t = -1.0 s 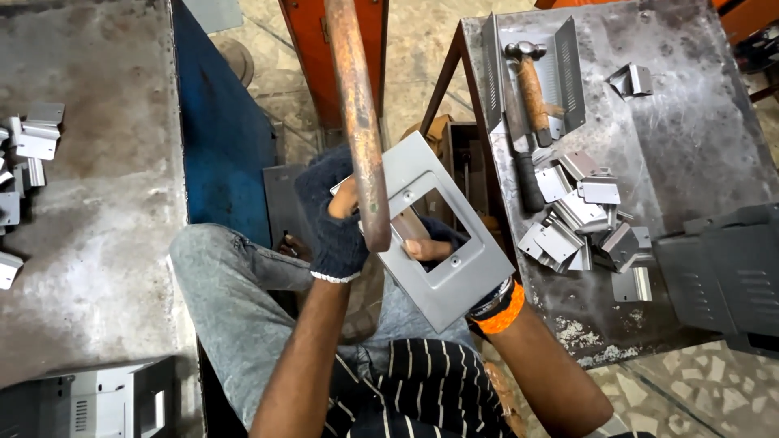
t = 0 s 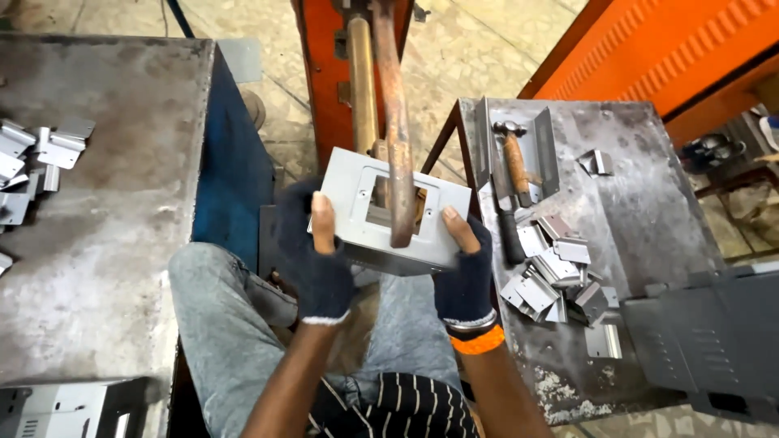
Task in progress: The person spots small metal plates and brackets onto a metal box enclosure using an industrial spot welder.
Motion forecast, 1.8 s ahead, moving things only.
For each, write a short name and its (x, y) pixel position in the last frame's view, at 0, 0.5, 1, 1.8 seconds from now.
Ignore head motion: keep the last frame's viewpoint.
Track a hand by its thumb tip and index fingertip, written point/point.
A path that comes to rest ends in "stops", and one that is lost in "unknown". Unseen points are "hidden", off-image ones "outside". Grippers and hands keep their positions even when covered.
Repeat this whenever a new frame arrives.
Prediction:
left hand: (314, 197)/(326, 199) (400, 263)/(392, 229) (395, 253)/(396, 236) (411, 262)/(389, 226)
right hand: (456, 215)/(431, 204) (446, 200)/(419, 195) (448, 202)/(420, 212) (465, 206)/(435, 207)

